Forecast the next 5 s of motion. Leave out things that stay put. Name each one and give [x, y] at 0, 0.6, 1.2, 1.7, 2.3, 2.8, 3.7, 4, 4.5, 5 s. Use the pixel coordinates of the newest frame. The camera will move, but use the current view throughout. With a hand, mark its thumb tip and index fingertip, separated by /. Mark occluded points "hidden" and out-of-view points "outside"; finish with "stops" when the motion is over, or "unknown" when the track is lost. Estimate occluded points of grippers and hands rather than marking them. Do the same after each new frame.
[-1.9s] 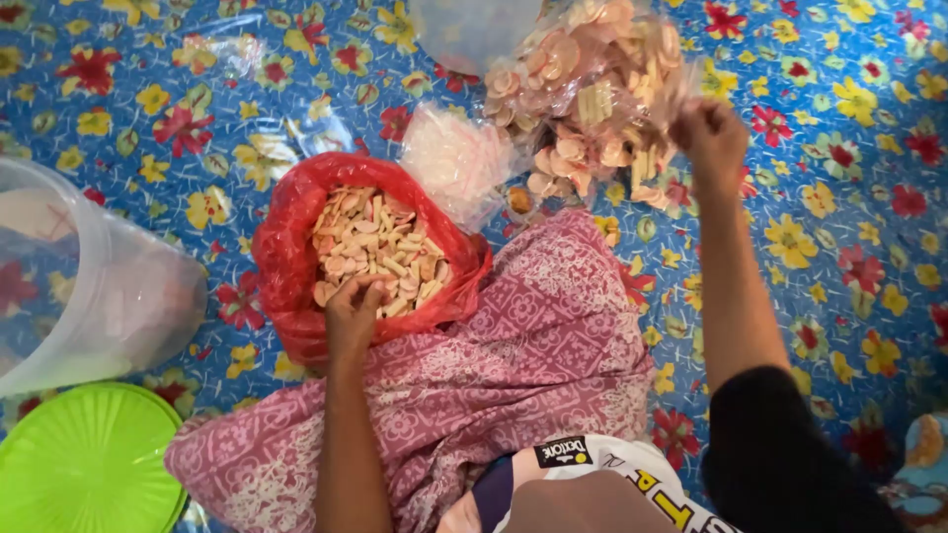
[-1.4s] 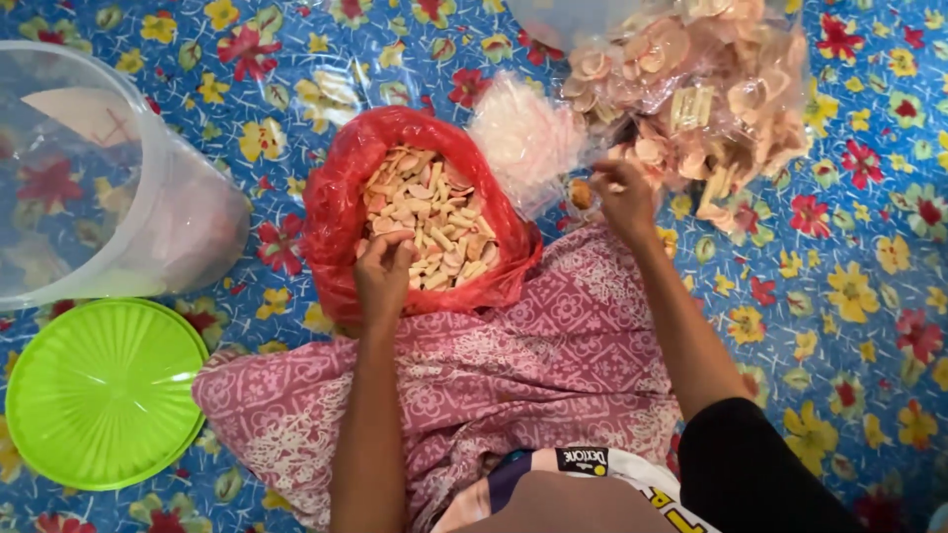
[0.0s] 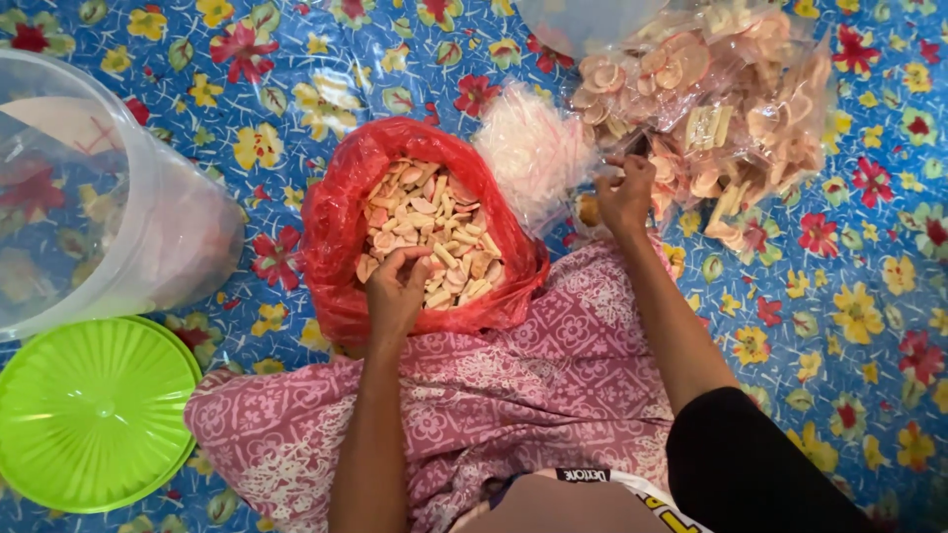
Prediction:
small clear plastic pouch: hidden [602, 174] [463, 290] [463, 294] [449, 269] [464, 279] [469, 296] [469, 293] [470, 302] [481, 291]
left hand: [425, 263]/[430, 252] [420, 270]/[426, 260] [452, 282]/[449, 258] [461, 297]/[457, 280] [422, 259]/[412, 245] [474, 289]/[466, 278] [465, 310]/[459, 308] [475, 302]/[464, 302] [466, 305]/[459, 277] [481, 310]/[476, 277]
right hand: [607, 178]/[607, 161] [614, 177]/[619, 163] [477, 292]/[474, 234] [469, 280]/[473, 236] [478, 283]/[480, 279] [467, 293]/[472, 289] [487, 303]/[491, 299] [484, 310]/[473, 308] [493, 325]/[496, 302] [487, 306]/[481, 298]

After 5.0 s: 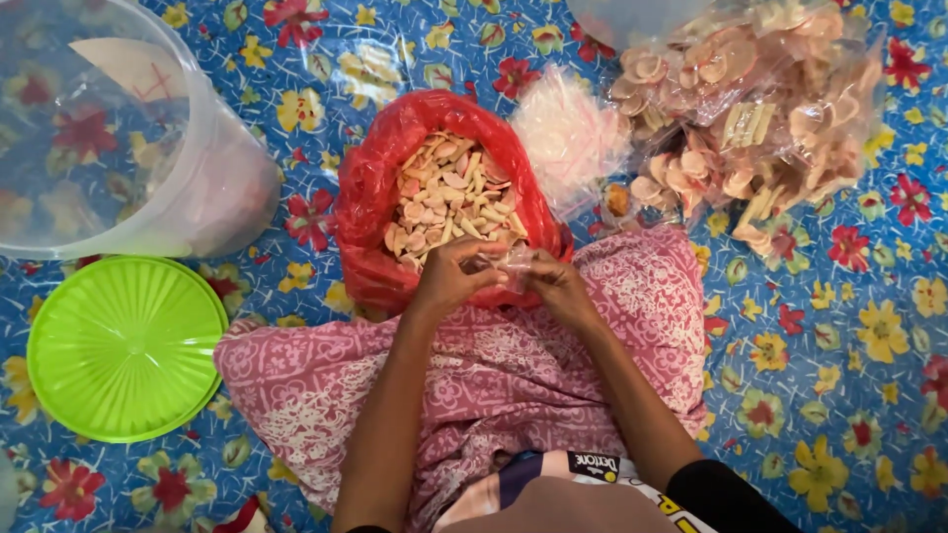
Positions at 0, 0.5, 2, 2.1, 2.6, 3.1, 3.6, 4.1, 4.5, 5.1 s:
small clear plastic pouch: [508, 265] [444, 218] [436, 228] [448, 232] [483, 263] [475, 254] [475, 239] [426, 203] [422, 206] [409, 218]
round pink cracker: hidden hidden [481, 222] [489, 223] [490, 263] [469, 254] [461, 241] [409, 214] [405, 219] [395, 230]
left hand: [507, 283]/[505, 250] [437, 221]/[428, 216] [420, 229]/[415, 222] [435, 235]/[429, 228] [473, 264]/[468, 252] [473, 269]/[469, 244] [472, 254]/[470, 229] [419, 215]/[410, 195] [418, 216]/[407, 198] [409, 226]/[398, 207]
right hand: [513, 280]/[507, 272] [502, 234]/[495, 221] [488, 225]/[490, 218] [496, 225]/[495, 222] [496, 261]/[491, 242] [485, 257]/[490, 242] [487, 231]/[492, 221] [469, 254]/[463, 238] [424, 248]/[414, 240] [438, 255]/[431, 248]

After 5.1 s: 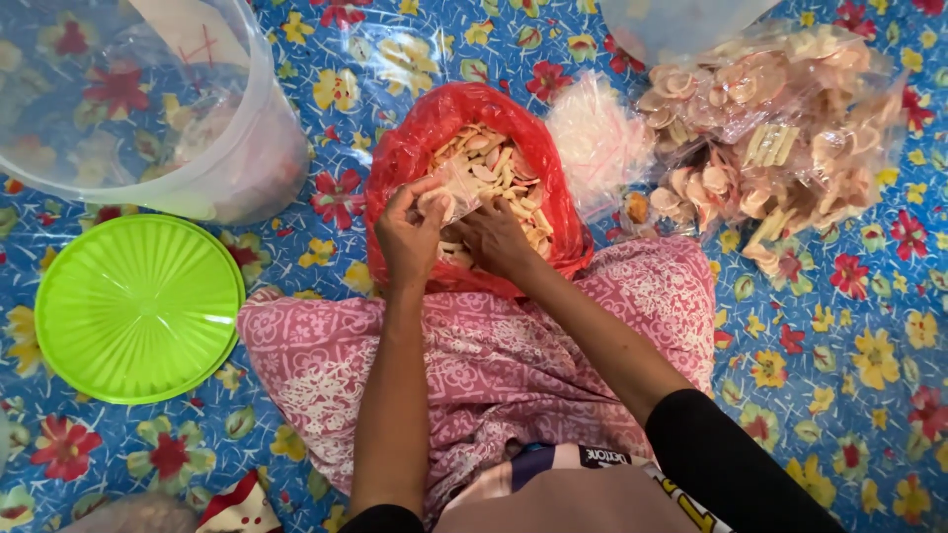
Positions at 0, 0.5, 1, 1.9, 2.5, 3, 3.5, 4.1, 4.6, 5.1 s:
small clear plastic pouch: [450, 194] [455, 204] [487, 225] [472, 203] [497, 223] [510, 239] [507, 239] [511, 229] [508, 243] [510, 250]
round pink cracker: [436, 204] [440, 214] [467, 228] [458, 208] [474, 224] [483, 238] [489, 236] [508, 229] [504, 249] [503, 257]
large round pink cracker: hidden [508, 213] [529, 224] [530, 195] stops
round pink cracker: hidden hidden hidden hidden [521, 225] [530, 240] [515, 236] [514, 228] [507, 249] [506, 257]
left hand: [449, 202]/[442, 182] [451, 212]/[446, 190] [473, 229]/[474, 208] [471, 209]/[468, 189] [485, 226]/[485, 206] [492, 247]/[498, 226] [505, 255]/[502, 209] [521, 250]/[512, 209] [505, 231]/[506, 222] [508, 233]/[510, 226]
right hand: [462, 240]/[457, 233] [518, 229]/[510, 226] [536, 237]/[546, 231] [502, 238]/[500, 233] [535, 226]/[536, 216] [542, 232]/[541, 221] [536, 238]/[537, 225] [517, 246]/[525, 224] [522, 246]/[523, 236] [526, 240]/[526, 236]

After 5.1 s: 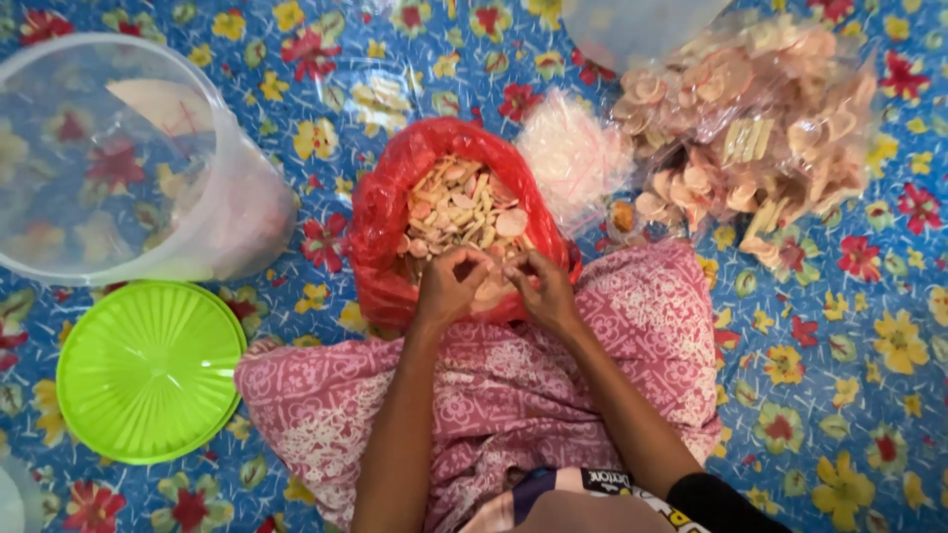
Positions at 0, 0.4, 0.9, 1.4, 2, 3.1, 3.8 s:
small clear plastic pouch: [492, 283] [496, 290] [498, 300] [507, 308] [578, 278] hidden hidden
round pink cracker: [486, 290] [493, 298] [497, 310] [504, 314] [572, 286] hidden hidden
round pink cracker: [489, 290] [496, 298] [498, 310] [507, 315] [575, 287] hidden hidden
left hand: [487, 267]/[488, 260] [498, 278]/[498, 271] [506, 289]/[503, 283] [513, 294]/[509, 295] [517, 280]/[515, 266] [510, 269]/[512, 264] [461, 241]/[464, 232]
right hand: [507, 270]/[508, 266] [509, 276]/[509, 272] [510, 287]/[517, 286] [528, 299]/[531, 299] [605, 286]/[602, 288] [758, 111]/[798, 55] [764, 112]/[799, 86]

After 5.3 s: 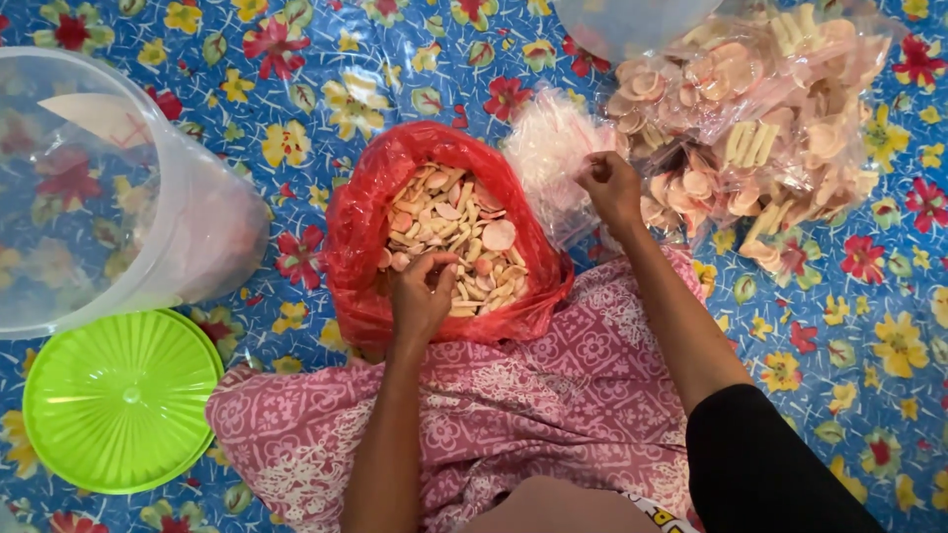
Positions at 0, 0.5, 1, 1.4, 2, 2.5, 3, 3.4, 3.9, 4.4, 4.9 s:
small clear plastic pouch: [581, 175] [588, 189] [510, 266] [489, 288] [485, 316] [498, 289] [494, 278] [490, 286] [479, 297] [484, 302] [490, 298]
small clear plastic pouch: hidden [595, 196] [580, 271] [559, 304] hidden hidden hidden hidden hidden hidden hidden
left hand: [451, 270]/[456, 258] [453, 272]/[456, 262] [463, 281]/[460, 253] [450, 279]/[452, 272] [467, 295]/[466, 286] [484, 304]/[481, 275] [465, 287]/[456, 257] [463, 283]/[447, 253] [483, 299]/[478, 293] [482, 315]/[481, 309] [478, 312]/[473, 309]
right hand: [573, 177]/[583, 162] [625, 159]/[623, 156] [606, 243]/[598, 236] [570, 275]/[567, 268] [514, 290]/[506, 272] [526, 285]/[529, 275] [529, 277]/[531, 267] [522, 288]/[519, 282] [477, 313]/[483, 306] [478, 327]/[484, 317] [500, 303]/[510, 296]

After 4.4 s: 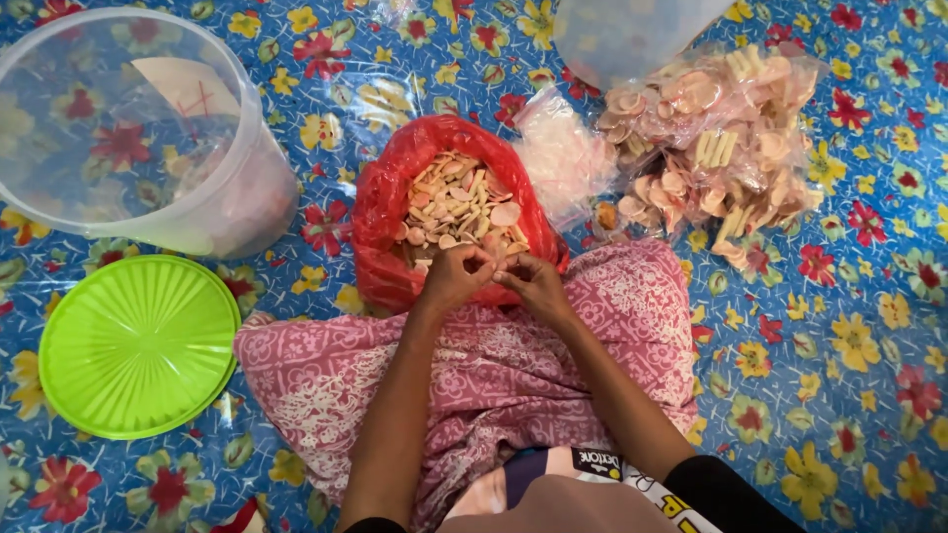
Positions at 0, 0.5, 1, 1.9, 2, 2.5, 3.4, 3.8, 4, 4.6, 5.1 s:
small clear plastic pouch: [496, 255] [501, 252] [497, 248] [493, 237] [464, 220] [408, 205] [409, 198] [420, 197] [426, 205] [452, 234] [469, 238]
pale yellow stick cracker: hidden hidden hidden hidden hidden hidden hidden [472, 194] [486, 196] [516, 222] [508, 228]
left hand: [493, 268]/[492, 264] [491, 261]/[487, 258] [484, 249]/[482, 237] [484, 250]/[479, 231] [457, 229]/[447, 213] [405, 215]/[390, 202] [407, 210]/[392, 196] [413, 215]/[400, 201] [419, 219]/[406, 203] [447, 242]/[440, 223] [459, 243]/[454, 226]
right hand: [490, 275]/[496, 266] [509, 261]/[518, 255] [512, 268]/[515, 254] [518, 248]/[512, 234] [521, 234]/[516, 221] [490, 244]/[486, 236] [488, 190]/[478, 176] [483, 195]/[484, 182] [501, 197]/[505, 187] [534, 230]/[534, 220] [525, 233]/[527, 224]

